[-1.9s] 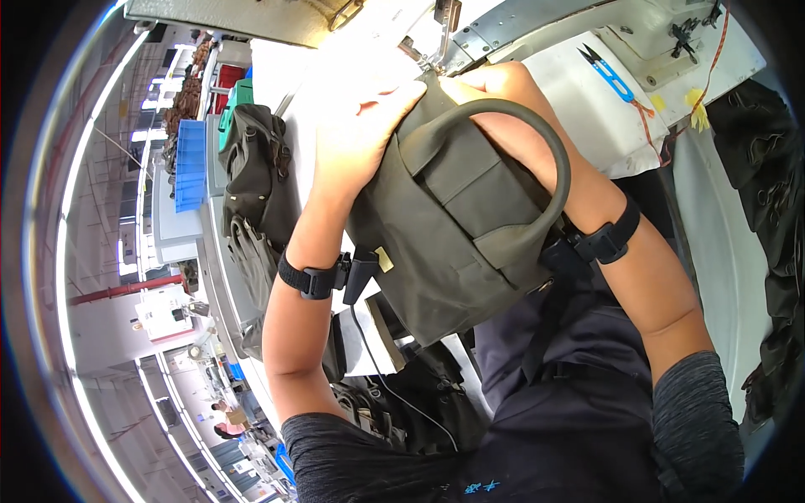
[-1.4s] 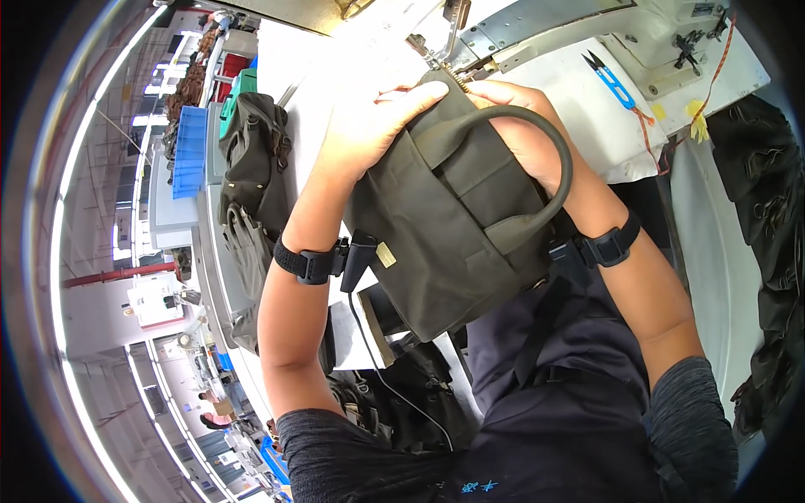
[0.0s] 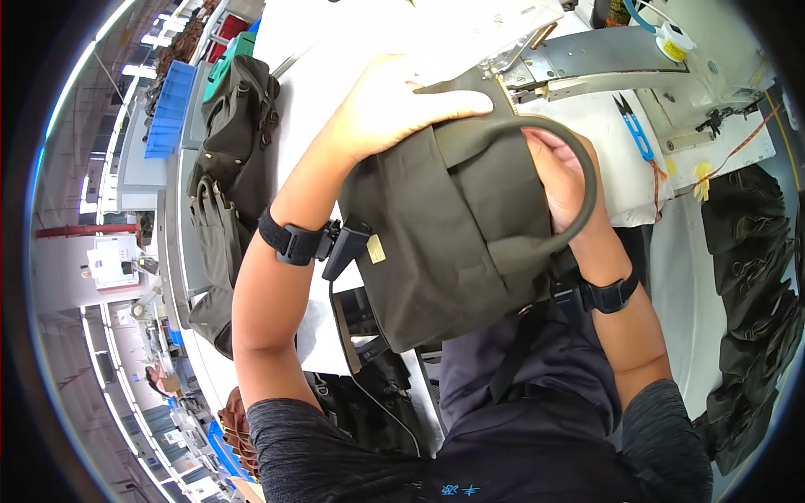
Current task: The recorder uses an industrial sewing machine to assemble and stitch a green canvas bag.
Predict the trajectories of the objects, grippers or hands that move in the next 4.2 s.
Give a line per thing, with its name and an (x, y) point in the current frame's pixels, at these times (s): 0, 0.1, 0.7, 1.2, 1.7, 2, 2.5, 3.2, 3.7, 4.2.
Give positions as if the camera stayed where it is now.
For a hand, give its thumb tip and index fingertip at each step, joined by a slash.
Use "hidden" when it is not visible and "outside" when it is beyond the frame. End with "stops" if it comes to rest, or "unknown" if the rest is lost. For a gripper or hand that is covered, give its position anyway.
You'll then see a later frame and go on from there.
olive green canvas bag: (447, 220) (446, 216) (459, 200) (459, 217) (458, 241) (466, 247) (455, 240) (452, 231) (484, 238) (473, 238)
left hand: (481, 106)/(470, 70) (478, 100)/(478, 70) (470, 49)/(483, 33) (440, 56)/(445, 52) (532, 294)/(529, 277) (504, 273)/(517, 272) (516, 270)/(525, 273) stops
right hand: (516, 140)/(500, 130) (516, 126)/(498, 113) (548, 160)/(531, 156) (573, 206)/(557, 213) (555, 241)/(548, 259) (549, 261)/(538, 282) (545, 256)/(535, 283) (540, 246)/(534, 273) (542, 248)/(535, 273) (557, 234)/(529, 263)

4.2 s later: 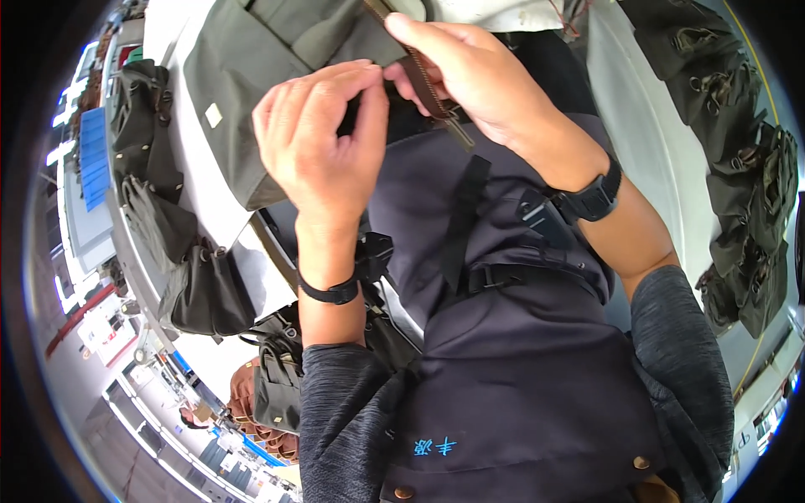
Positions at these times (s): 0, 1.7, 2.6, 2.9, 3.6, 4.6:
olive green canvas bag: (296, 63) (265, 20) (246, 11) (237, 13) (228, 17) (219, 32)
left hand: (370, 80)/(372, 76) (330, 31)/outside outside outside outside (309, 8)/outside
right hand: (394, 24)/(387, 73) (384, 62)/(398, 94) (357, 9)/(355, 42) outside/(343, 24) outside/(335, 8) outside

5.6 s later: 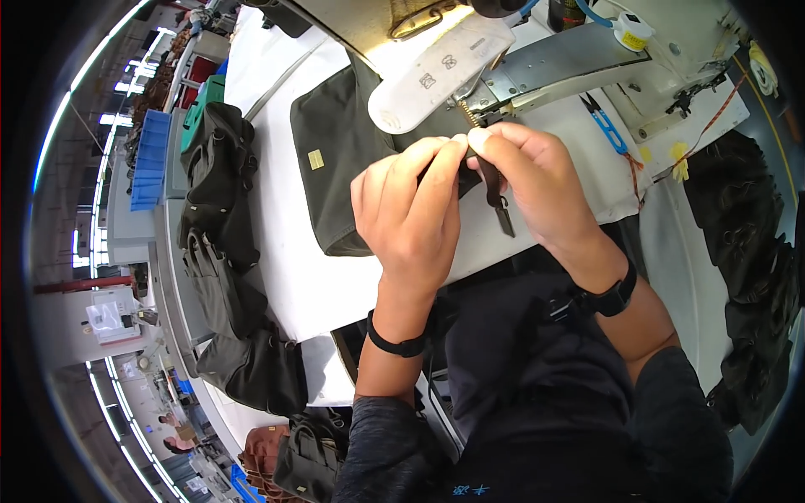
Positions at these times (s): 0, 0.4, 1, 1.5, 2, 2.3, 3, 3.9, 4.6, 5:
olive green canvas bag: (367, 151) (361, 139) (355, 132) (353, 133) (379, 167) (380, 170) (446, 241) (435, 241) (448, 242) (444, 237)
left hand: (448, 160)/(458, 146) (441, 142)/(447, 130) (431, 121)/(437, 114) (432, 118)/(439, 111) (467, 83)/(460, 20) (430, 99)/(430, 95) (432, 134)/(439, 131) (440, 113)/(437, 114) (457, 152)/(425, 123) (475, 137)/(456, 127)
right hand: (478, 135)/(470, 166) (471, 128)/(458, 142) (479, 122)/(503, 153) (476, 116)/(496, 145) (484, 141)/(477, 115) (514, 126)/(487, 111) (514, 88)/(482, 78) (680, 122)/(662, 109) (503, 153)/(476, 151) (536, 149)/(509, 141)

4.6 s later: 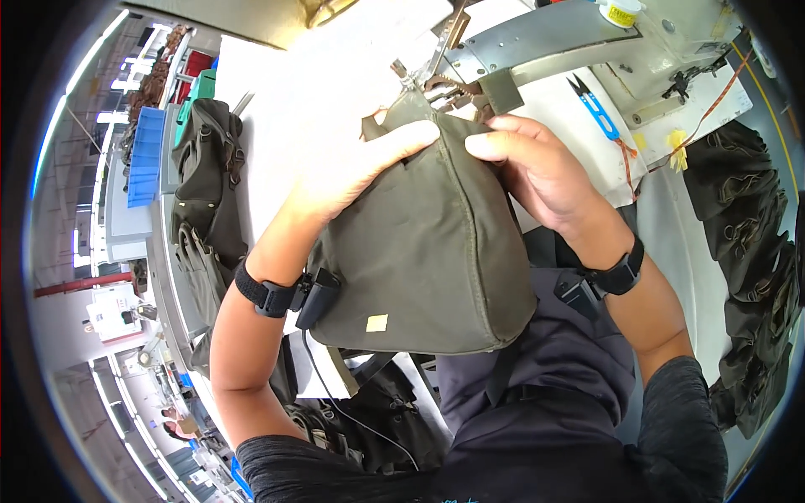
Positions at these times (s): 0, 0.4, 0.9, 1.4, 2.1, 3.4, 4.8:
olive green canvas bag: (421, 233) (419, 227) (418, 231) (412, 228) (413, 230) (414, 231) (437, 222)
left hand: (430, 136)/(397, 107) (447, 120)/(431, 110) (400, 92)/(409, 78) (399, 95)/(419, 77) (411, 97)/(417, 66) (403, 101)/(419, 80) (377, 97)/(367, 74)
right hand: (478, 136)/(449, 135) (515, 130)/(487, 123) unknown

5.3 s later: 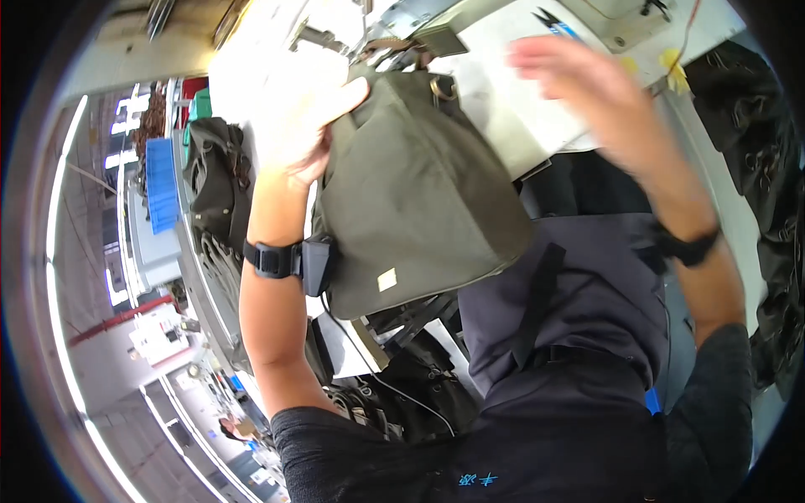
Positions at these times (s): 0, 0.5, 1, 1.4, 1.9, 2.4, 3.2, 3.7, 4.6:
olive green canvas bag: (413, 195) (414, 193) (408, 184) (417, 172) (406, 172) (404, 169) (411, 166) (408, 163) (423, 157)
left hand: (356, 93)/(339, 78) (369, 100)/(347, 85) (378, 90)/(359, 73) (387, 75)/(377, 66) (384, 69)/(381, 44) (388, 64)/outside (393, 68)/outside (387, 67)/outside (348, 86)/(390, 66)
right hand: (553, 69)/(526, 47) (418, 101)/(395, 99) (415, 70)/(400, 81) (427, 49)/(438, 10) (423, 47)/(418, 19) (377, 38)/(386, 26) (407, 29)/(429, 23) (402, 27)/(424, 21) (402, 23)/(413, 11)

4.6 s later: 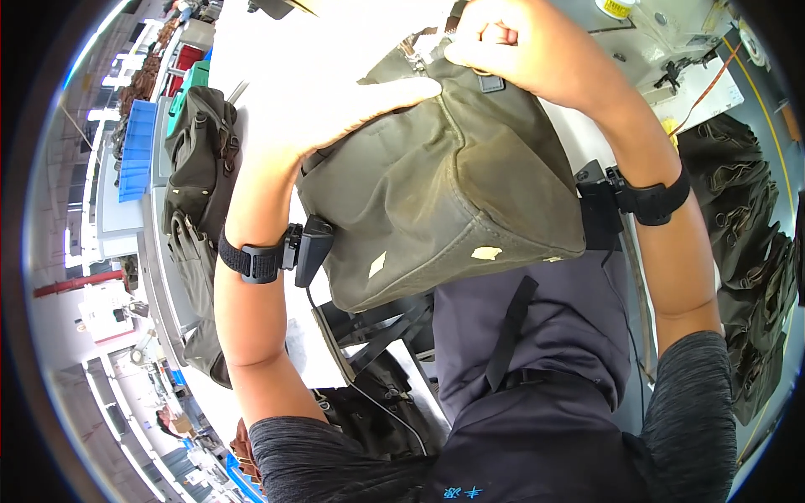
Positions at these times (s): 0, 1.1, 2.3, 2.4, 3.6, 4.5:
olive green canvas bag: (440, 176) (381, 175) (336, 123) stops
left hand: (377, 91)/(426, 83) (355, 80)/(347, 22) (401, 166)/(423, 93) (397, 165)/(422, 93) (443, 150)/(422, 100) (432, 107)/(411, 92)
right hand: (462, 48)/(469, 38) (462, 96)/(483, 92) (436, 47)/(456, 119) (430, 40)/(458, 118) (464, 129)/(430, 104) (454, 113)/(434, 113)

